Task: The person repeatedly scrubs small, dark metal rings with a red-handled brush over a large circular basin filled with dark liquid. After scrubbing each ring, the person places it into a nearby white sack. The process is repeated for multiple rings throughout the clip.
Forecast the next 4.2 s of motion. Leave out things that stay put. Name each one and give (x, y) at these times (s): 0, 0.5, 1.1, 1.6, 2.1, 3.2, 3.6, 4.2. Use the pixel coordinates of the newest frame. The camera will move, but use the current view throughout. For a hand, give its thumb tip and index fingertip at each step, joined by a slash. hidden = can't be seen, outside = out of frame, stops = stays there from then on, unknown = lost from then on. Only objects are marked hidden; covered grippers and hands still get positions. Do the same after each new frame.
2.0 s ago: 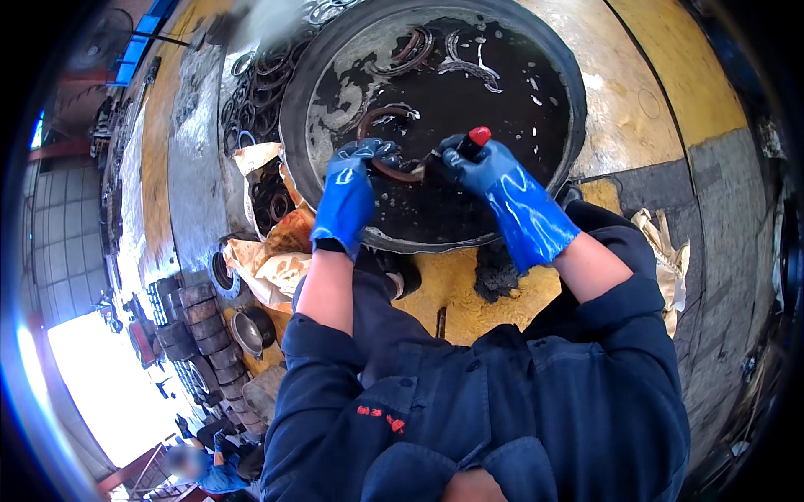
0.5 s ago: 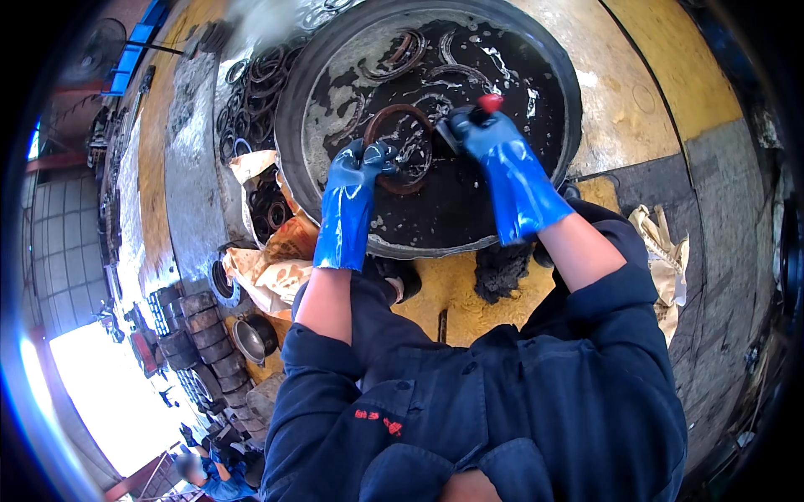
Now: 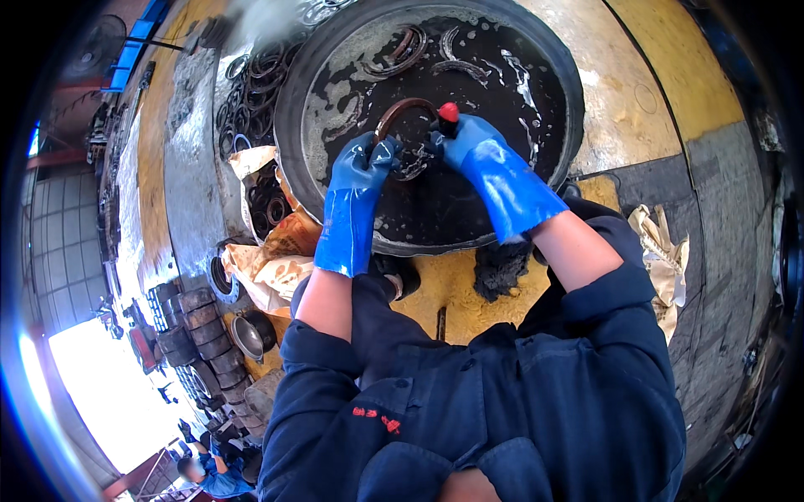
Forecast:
dark reddish-brown metal ring: (407, 139) (404, 136) (382, 122) (396, 130) (397, 154) (396, 141) (397, 140) (403, 141)
black brush with red-tipped handle: (442, 128) (439, 133) (452, 128) (451, 138) (472, 119) (430, 148) (432, 145) (439, 146)
left hand: (387, 143)/(390, 141) (386, 141)/(386, 136) (361, 130)/(364, 124) (381, 141)/(353, 122) (379, 139)/(378, 134) (380, 133)/(379, 127) stops
right hand: (433, 137)/(438, 130) (433, 126)/(423, 107) (439, 113)/(435, 125) (439, 149)/(444, 140) (462, 124)/(472, 121) (422, 156)/(423, 144) (427, 147)/(427, 131) (422, 153)/(432, 148)

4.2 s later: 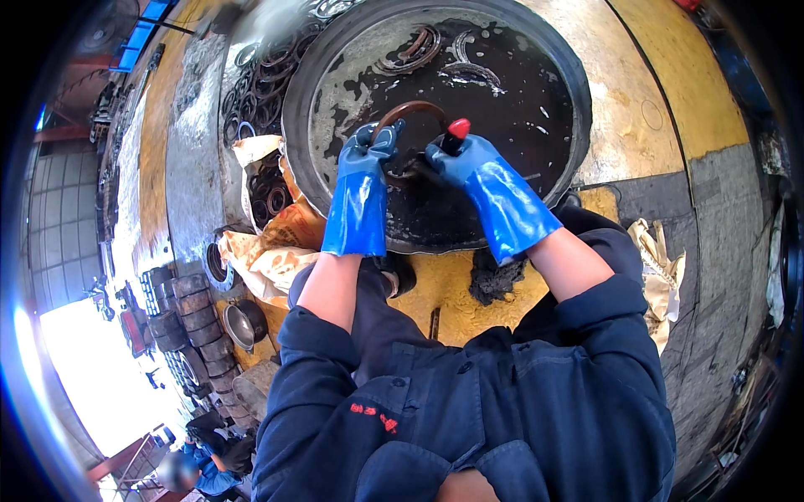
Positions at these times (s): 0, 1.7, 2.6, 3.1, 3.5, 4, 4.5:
dark reddish-brown metal ring: (411, 139) (384, 127) (426, 165) (403, 179) (410, 160) (406, 151) (406, 147)
black brush with red-tipped handle: (446, 147) (424, 136) (480, 114) (441, 156) (443, 140) (482, 126) (472, 118)
left hand: (392, 130)/(392, 126) (377, 160)/(382, 130) (417, 166)/(433, 149) (400, 156)/(394, 146) (418, 164)/(424, 154) (394, 144)/(395, 129) (391, 136)/(393, 123)
right hand: (428, 152)/(438, 148) (409, 138)/(402, 129) (463, 111)/(469, 113) (428, 163)/(432, 163) (429, 141)/(426, 135) (467, 122)/(469, 129) (452, 107)/(455, 115)

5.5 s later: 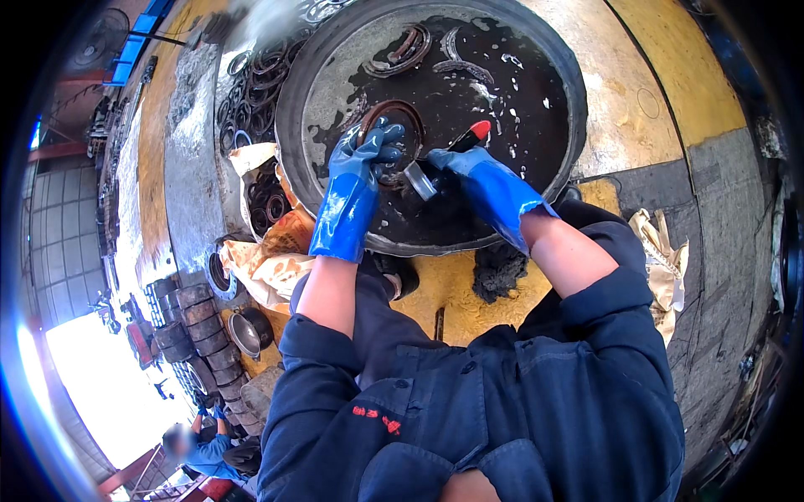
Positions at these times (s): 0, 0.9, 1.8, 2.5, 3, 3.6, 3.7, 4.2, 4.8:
dark reddish-brown metal ring: (392, 143) (386, 127) (400, 164) (383, 144) (394, 151) (391, 140) (392, 140) (403, 132) (403, 130)
black brush with red-tipped handle: (450, 154) (466, 127) (470, 118) (450, 140) (438, 114) (448, 149) (446, 126) (445, 144) (447, 144)
left hand: (381, 130)/(384, 122) (363, 121)/(368, 111) (394, 144)/(394, 135) (367, 139)/(366, 118) (373, 138)/(373, 127) (384, 131)/(384, 119) (384, 136)/(383, 119) (394, 136)/(396, 123) (390, 131)/(391, 117)
right hand: (428, 147)/(430, 154) (442, 130)/(454, 135) (455, 118)/(453, 108) (437, 140)/(437, 137) (426, 117)/(418, 101) (430, 147)/(431, 144) (429, 134)/(427, 127) (432, 135)/(432, 135) (431, 133)/(430, 139)

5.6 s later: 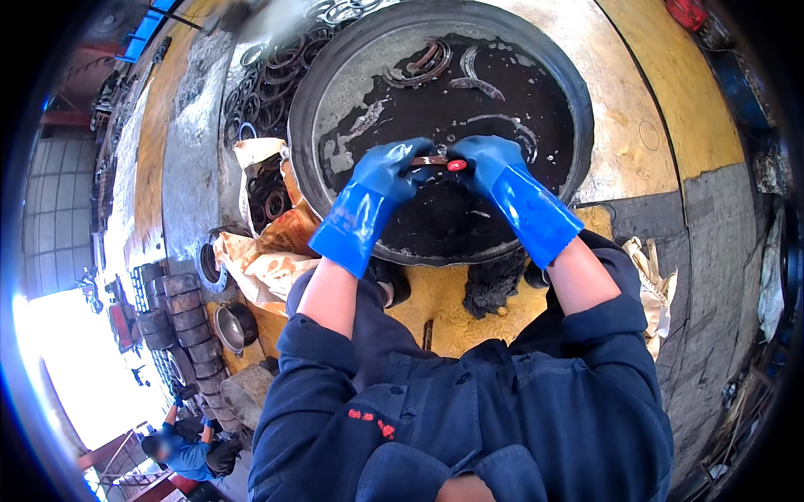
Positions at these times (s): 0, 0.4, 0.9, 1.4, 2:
dark reddish-brown metal ring: (428, 161) (403, 165) (390, 150) (399, 149) (412, 141)
black brush with red-tipped handle: (460, 166) (457, 129) (462, 145) (459, 138) (449, 160)
left hand: (423, 173)/(428, 143) (389, 146)/(391, 140) (374, 138)/(378, 128) (389, 146)/(391, 130) (402, 141)/(404, 130)
right hand: (454, 169)/(453, 151) (449, 133)/(445, 117) (450, 142)/(451, 140) (441, 141)/(440, 128) (436, 151)/(431, 152)

